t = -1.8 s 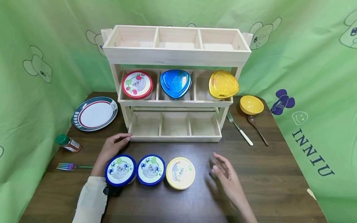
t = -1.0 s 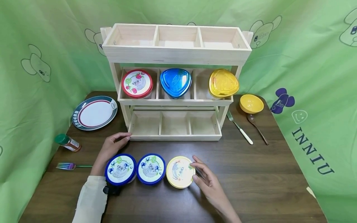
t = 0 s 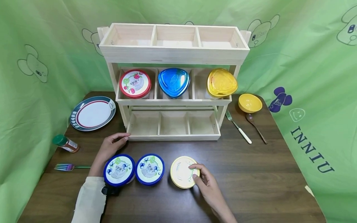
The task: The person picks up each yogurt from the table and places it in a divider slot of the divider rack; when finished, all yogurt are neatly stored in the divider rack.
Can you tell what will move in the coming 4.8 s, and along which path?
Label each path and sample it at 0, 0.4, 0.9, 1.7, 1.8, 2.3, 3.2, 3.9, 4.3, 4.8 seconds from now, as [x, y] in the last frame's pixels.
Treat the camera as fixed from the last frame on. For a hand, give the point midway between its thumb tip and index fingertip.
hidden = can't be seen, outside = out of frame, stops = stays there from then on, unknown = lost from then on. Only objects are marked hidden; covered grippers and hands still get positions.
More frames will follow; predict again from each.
yogurt cup with yellow lid: [185, 172] [199, 169] [227, 162] [245, 148] [244, 146] [242, 138] [219, 126] [210, 122] [208, 120] [204, 121]
right hand: [194, 174] [208, 171] [239, 165] [256, 152] [255, 150] [254, 141] [229, 129] [218, 125] [215, 122] [212, 122]

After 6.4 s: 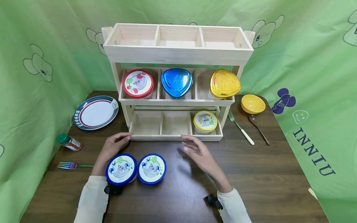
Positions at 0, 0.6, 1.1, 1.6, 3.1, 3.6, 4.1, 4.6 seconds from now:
yogurt cup with blue lid: [152, 169] [152, 169] [152, 169] [159, 172] [202, 143] [197, 130] [186, 123] [178, 121]
right hand: [185, 144] [163, 163] [156, 170] [165, 171] [212, 144] [205, 129] [194, 123] [185, 120]

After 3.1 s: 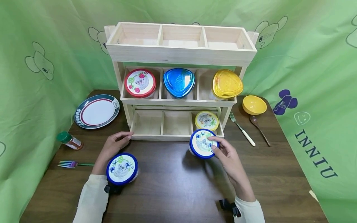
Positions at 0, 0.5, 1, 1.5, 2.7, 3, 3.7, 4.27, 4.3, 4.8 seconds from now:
yogurt cup with blue lid: [204, 144] [198, 130] [188, 124] [180, 121] [176, 122] stops
right hand: [213, 144] [207, 130] [195, 124] [186, 120] [184, 126] [185, 130] [158, 149] [137, 165] [137, 166] [130, 169]

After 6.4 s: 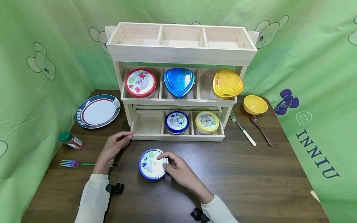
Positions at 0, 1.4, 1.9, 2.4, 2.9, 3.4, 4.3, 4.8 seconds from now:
yogurt cup with blue lid: [153, 164] [184, 134] [178, 127] [168, 124] [156, 122] [150, 121] [145, 121] [145, 121]
right hand: [162, 163] [193, 135] [188, 127] [177, 124] [164, 122] [156, 121] [151, 122] [149, 124]

